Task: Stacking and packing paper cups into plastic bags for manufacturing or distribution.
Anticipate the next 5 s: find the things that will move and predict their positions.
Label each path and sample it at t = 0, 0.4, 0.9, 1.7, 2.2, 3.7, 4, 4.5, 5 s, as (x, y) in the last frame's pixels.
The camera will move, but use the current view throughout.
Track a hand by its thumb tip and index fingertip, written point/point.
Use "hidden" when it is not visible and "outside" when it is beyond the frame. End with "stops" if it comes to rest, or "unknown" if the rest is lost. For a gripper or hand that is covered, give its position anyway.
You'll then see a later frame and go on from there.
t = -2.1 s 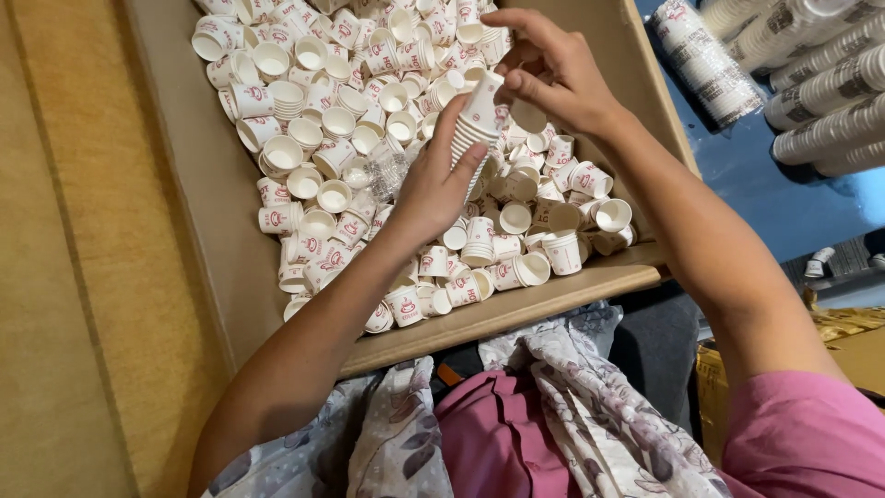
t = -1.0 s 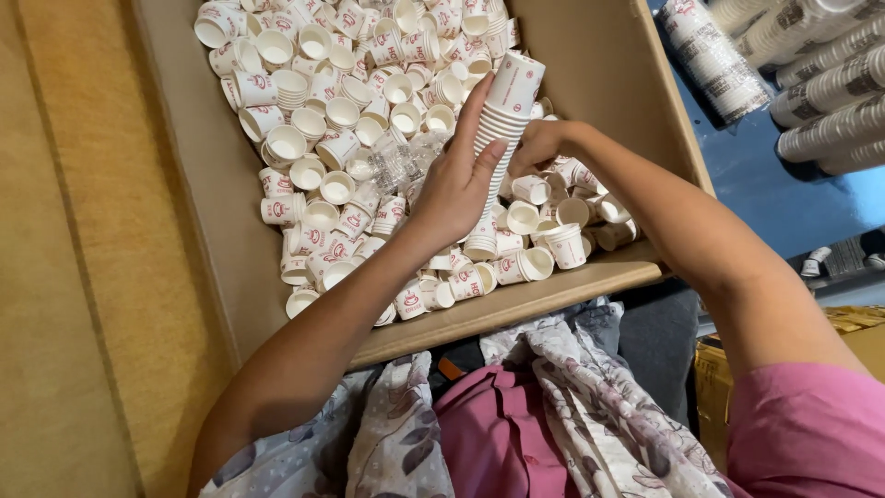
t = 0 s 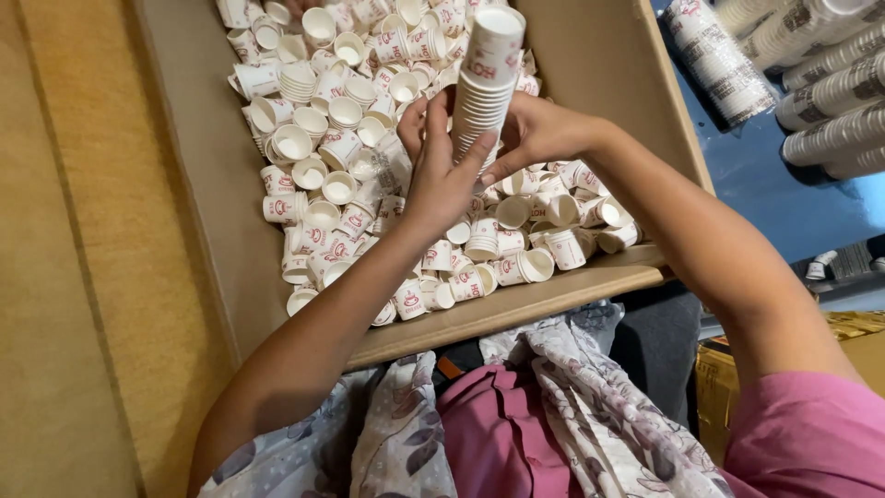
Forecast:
stack of paper cups: (484, 100) (681, 52) (798, 178) (835, 182) (835, 182) (835, 182) (833, 191) (861, 260) (839, 336)
clear plastic sleeve: (387, 163) (387, 163) (418, 185) hidden outside outside outside outside outside
left hand: (489, 134)/(441, 89) (434, 91)/(408, 66) (368, 152)/(305, 136) (569, 158)/(578, 103) (815, 230)/(806, 199) (793, 193)/(843, 153) (776, 215)/(775, 197) (773, 263)/(810, 250) (777, 272)/(812, 248)
right hand: (495, 182)/(454, 117) (611, 118)/(629, 39) (722, 206)/(770, 182) (858, 270)/outside (826, 254)/(788, 214) (847, 203)/(855, 168) (798, 228)/(800, 205) (804, 281)/(818, 267) (754, 287)/(752, 275)

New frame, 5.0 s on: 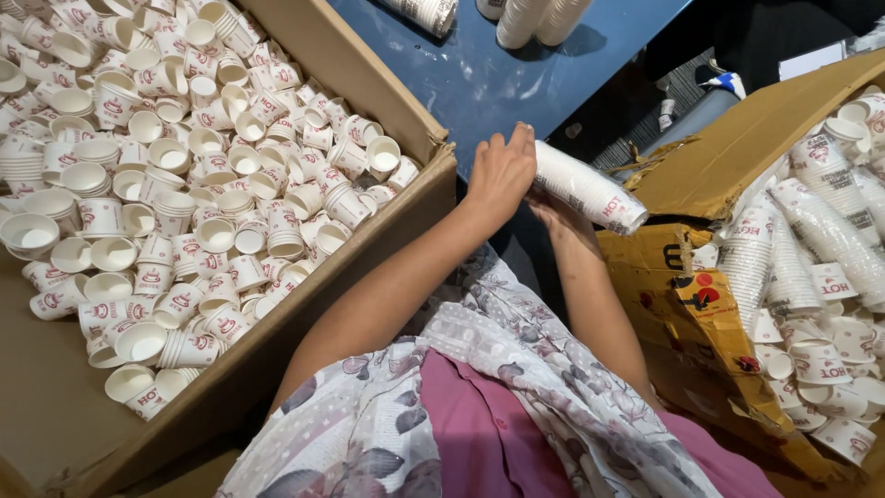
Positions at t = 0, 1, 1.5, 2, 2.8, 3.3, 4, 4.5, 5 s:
stack of paper cups: (584, 187) (495, 281) (525, 162) (529, 119) (528, 117) (516, 112) (520, 109) (547, 70) (588, 112)
clear plastic sleeve: (584, 187) (501, 276) (526, 164) (538, 112) (527, 118) (515, 112) (519, 109) (546, 71) (588, 112)
left hand: (515, 162)/(524, 130) (533, 160)/(541, 110) (544, 217)/(526, 106) (532, 147)/(520, 80) (516, 138)/(512, 120) (522, 141)/(510, 112) (518, 160)/(493, 103) (506, 140)/(499, 82) (513, 137)/(494, 67)
right hand: (525, 178)/(522, 169) (580, 227)/(575, 222) (581, 137)/(582, 132) (537, 116)/(572, 92) (578, 84)/(554, 88) (534, 101)/(542, 92) (524, 158)/(536, 144) (505, 163)/(539, 107) (514, 128)/(558, 82)

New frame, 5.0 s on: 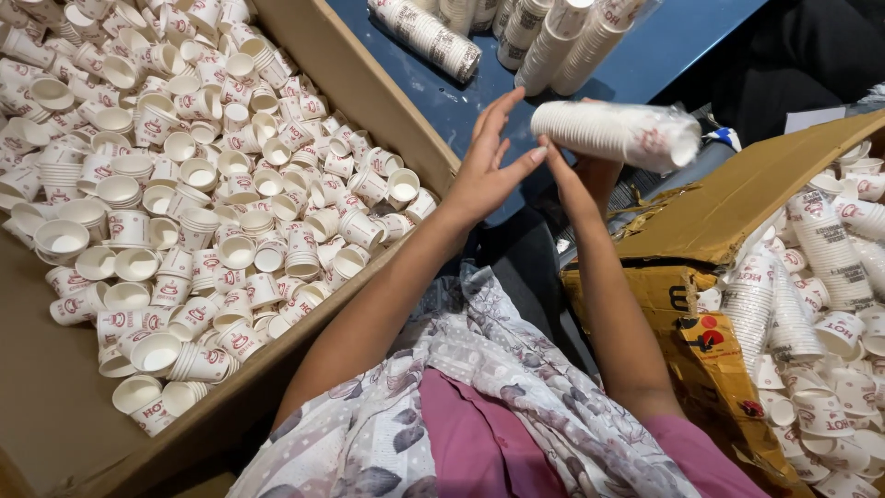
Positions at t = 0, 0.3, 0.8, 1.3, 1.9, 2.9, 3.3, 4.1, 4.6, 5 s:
stack of paper cups: (613, 134) (577, 67) (405, 97) stops
clear plastic sleeve: (613, 134) (577, 67) (405, 97) stops
stack of paper cups: hidden hidden hidden hidden hidden (207, 146) (205, 192) (208, 199) (200, 206) (182, 191)
left hand: (540, 155)/(526, 90) (462, 143)/(451, 95) (178, 187)/(165, 164) outside outside (146, 174)/(145, 163) (167, 171)/(190, 160) (190, 184)/(184, 154) (161, 192)/(172, 177) (150, 177)/(179, 171)
right hand: (539, 148)/(582, 107) (535, 106)/(587, 83) (517, 122)/(560, 103) (175, 162)/(173, 144) (37, 244)/(22, 208) (209, 189)/(189, 161) (190, 227)/(163, 190) (216, 218)/(164, 183) (201, 232)/(148, 194) (193, 213)/(158, 146)

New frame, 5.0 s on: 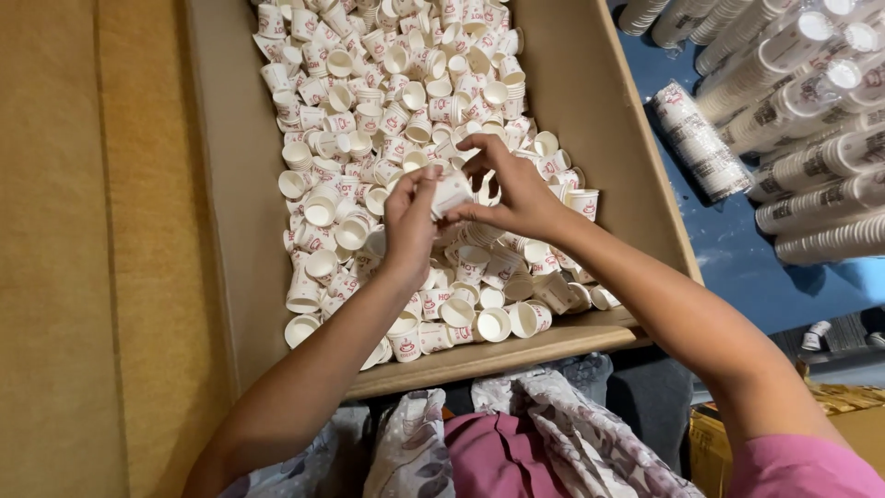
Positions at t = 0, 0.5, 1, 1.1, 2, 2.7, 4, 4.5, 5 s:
stack of paper cups: (447, 194) (451, 201) (445, 195) (447, 195) (455, 197) (463, 208) (460, 182) (448, 177) (451, 189)
left hand: (427, 170)/(443, 173) (426, 172)/(448, 179) (411, 171)/(436, 177) (413, 170)/(439, 180) (460, 181)/(454, 180) (473, 191)/(480, 195) (465, 183)/(459, 183) (455, 181)/(437, 156) (466, 195)/(449, 164)
right hand: (455, 220)/(458, 152) (471, 270)/(467, 254) (496, 135)/(492, 117) (500, 128)/(490, 109) (466, 232)/(438, 169) (514, 240)/(493, 211) (476, 180)/(466, 124) (502, 185)/(476, 108) (516, 150)/(490, 122)

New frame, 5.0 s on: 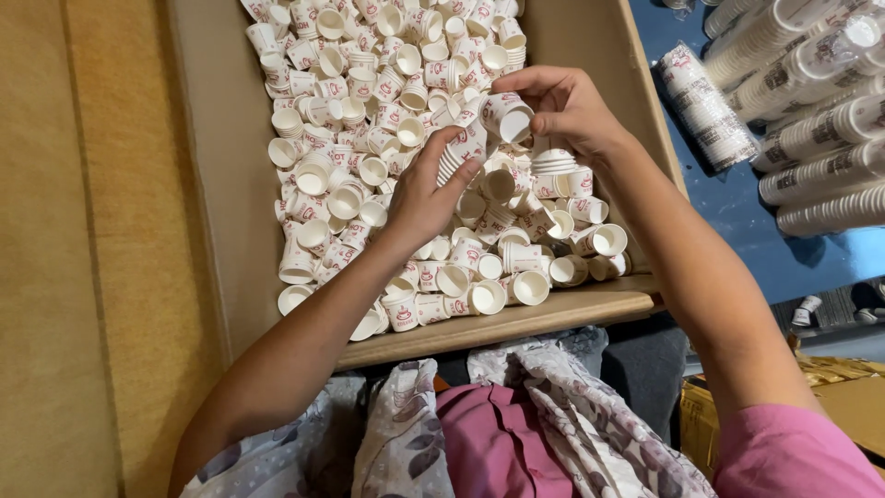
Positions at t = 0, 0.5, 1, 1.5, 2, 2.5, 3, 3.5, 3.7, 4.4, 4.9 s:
stack of paper cups: (460, 155) (473, 153) (481, 176) (465, 161) (473, 164) (459, 152) (474, 157) (483, 168) (470, 170) (465, 175) (467, 177)
left hand: (475, 162)/(459, 129) (483, 162)/(464, 122) (492, 175)/(477, 148) (469, 159)/(457, 127) (477, 167)/(466, 133) (460, 152)/(443, 113) (471, 168)/(455, 120) (481, 180)/(475, 131) (469, 177)/(468, 132) (465, 179)/(461, 139) (471, 180)/(463, 140)
right hand: (533, 114)/(506, 85) (504, 111)/(483, 124) (505, 91)/(494, 112) (481, 210)/(496, 205) (511, 101)/(520, 63) (525, 116)/(524, 88) (508, 87)/(496, 85) (509, 208)/(498, 185) (492, 191)/(483, 155) (509, 106)/(509, 107) (479, 139)/(479, 129)

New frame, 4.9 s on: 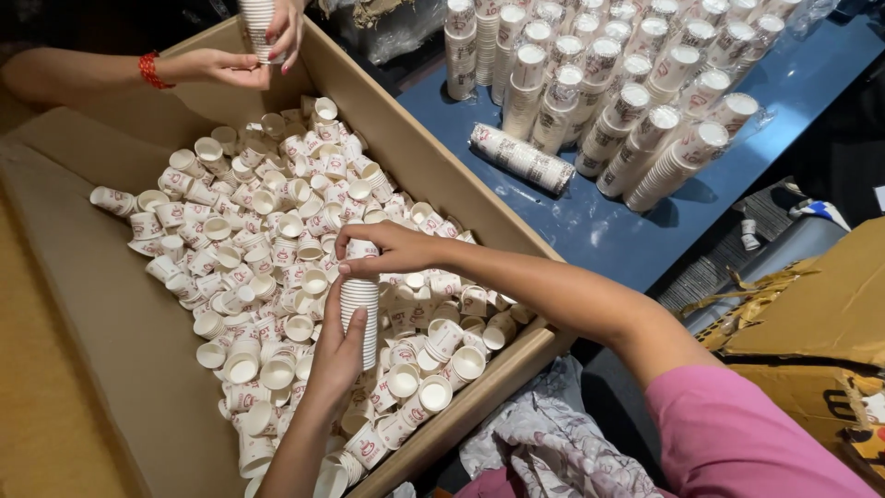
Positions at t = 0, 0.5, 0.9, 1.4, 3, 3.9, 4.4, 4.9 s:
stack of paper cups: (359, 304) (326, 256) (481, 152) (605, 203) (551, 194) stops
left hand: (362, 307)/(340, 276) (337, 285)/(301, 267) (283, 282)/(292, 280) (337, 305)/(338, 302) (326, 328)/(329, 309) (358, 338)/(352, 319) (341, 432)/(352, 405) (160, 314)/(107, 317)
right hand: (345, 275)/(345, 264) (357, 330)/(323, 298) (458, 239)/(449, 191) (562, 248)/(593, 221) outside outside unknown

